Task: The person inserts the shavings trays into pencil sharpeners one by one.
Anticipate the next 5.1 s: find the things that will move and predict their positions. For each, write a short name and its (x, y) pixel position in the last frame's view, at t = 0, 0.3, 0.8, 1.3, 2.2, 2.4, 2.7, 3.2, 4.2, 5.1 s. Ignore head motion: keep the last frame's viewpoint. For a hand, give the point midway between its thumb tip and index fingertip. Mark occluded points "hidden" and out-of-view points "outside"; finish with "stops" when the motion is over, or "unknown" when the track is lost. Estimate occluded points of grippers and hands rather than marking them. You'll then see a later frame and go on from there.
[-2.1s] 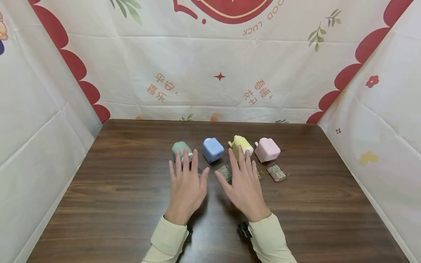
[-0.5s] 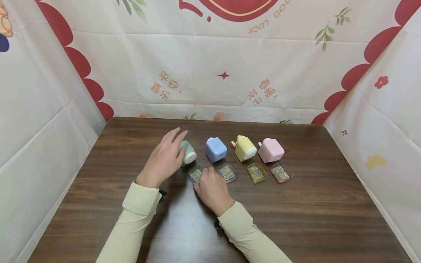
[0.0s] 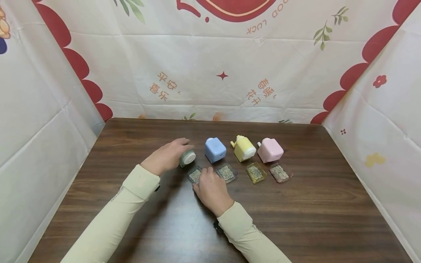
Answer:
dark green translucent shavings tray: (195, 175) (195, 175) (194, 171) (190, 168) (187, 166) stops
right hand: (206, 181) (206, 181) (204, 177) (201, 173) (196, 165) (195, 164) (195, 164) (202, 166) (200, 169) (200, 172)

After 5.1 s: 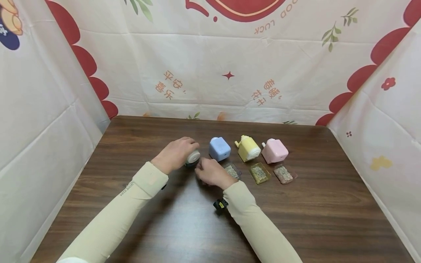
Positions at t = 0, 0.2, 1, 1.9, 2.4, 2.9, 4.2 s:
blue-gray translucent shavings tray: (232, 172) (232, 172) (232, 172) (230, 173) (230, 173) (227, 168) (225, 162)
left hand: (199, 150) (197, 151) (212, 149) (230, 144) (232, 150) stops
right hand: (204, 171) (208, 169) (241, 158) (241, 178) (239, 179) (239, 175) (231, 163)

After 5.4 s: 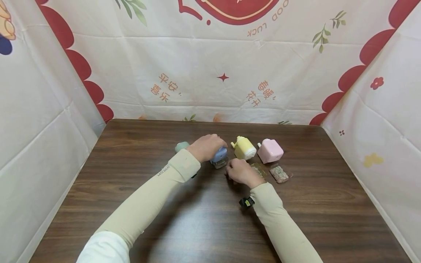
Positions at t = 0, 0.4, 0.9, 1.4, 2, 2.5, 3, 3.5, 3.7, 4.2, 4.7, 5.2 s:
left hand: (228, 150) (228, 149) (228, 150) (228, 150) (229, 151) (237, 150) (241, 145) (248, 141) (252, 142) (257, 144) (258, 153) (258, 152)
right hand: (233, 171) (230, 170) (228, 168) (226, 169) (231, 171) (253, 161) (268, 169) (269, 172) (267, 174) (264, 176) (264, 176) (263, 173)

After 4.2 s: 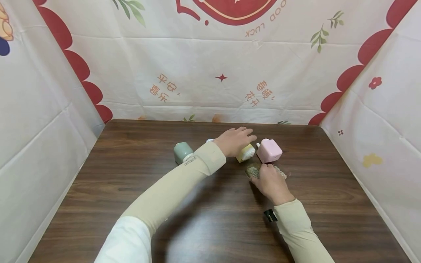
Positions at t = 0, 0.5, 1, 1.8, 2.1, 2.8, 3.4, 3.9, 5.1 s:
yellow translucent shavings tray: (253, 172) (253, 172) (251, 168) (248, 163) (247, 161) (248, 163) (248, 163) (247, 163) (243, 161)
right hand: (263, 176) (263, 176) (261, 173) (255, 163) (253, 159) (262, 161) (260, 172) (259, 171) (253, 163)

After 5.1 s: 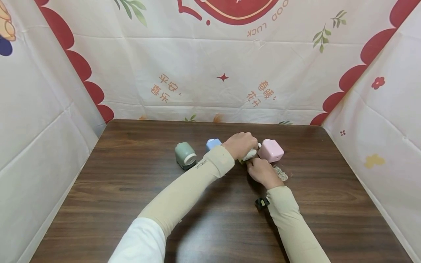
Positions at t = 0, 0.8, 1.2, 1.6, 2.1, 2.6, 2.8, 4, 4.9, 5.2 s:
pink translucent shavings tray: (281, 174) (281, 174) (281, 174) (278, 173) (277, 174) (277, 173) (277, 173) (276, 170) (274, 163) (273, 163)
left hand: (259, 150) (258, 151) (258, 150) (258, 148) (269, 143) (290, 149) (293, 150) (285, 151) stops
right hand: (254, 163) (286, 161) (292, 170) (288, 174) (288, 176) (288, 175) (288, 174) (284, 173) (278, 165) (277, 164)

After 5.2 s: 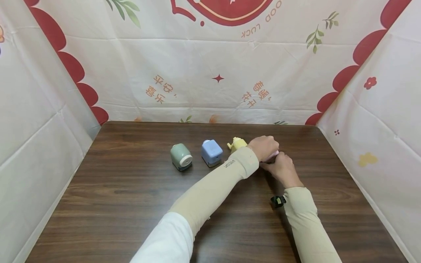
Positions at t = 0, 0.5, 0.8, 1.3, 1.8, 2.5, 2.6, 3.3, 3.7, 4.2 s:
left hand: (280, 151) (279, 153) (278, 152) (278, 152) (279, 152) (279, 152) (279, 151) (280, 152) (281, 154) (283, 141)
right hand: (273, 164) (286, 160) (291, 168) (282, 176) (280, 173) (277, 169) (277, 169) (277, 169) (276, 168) (278, 161)

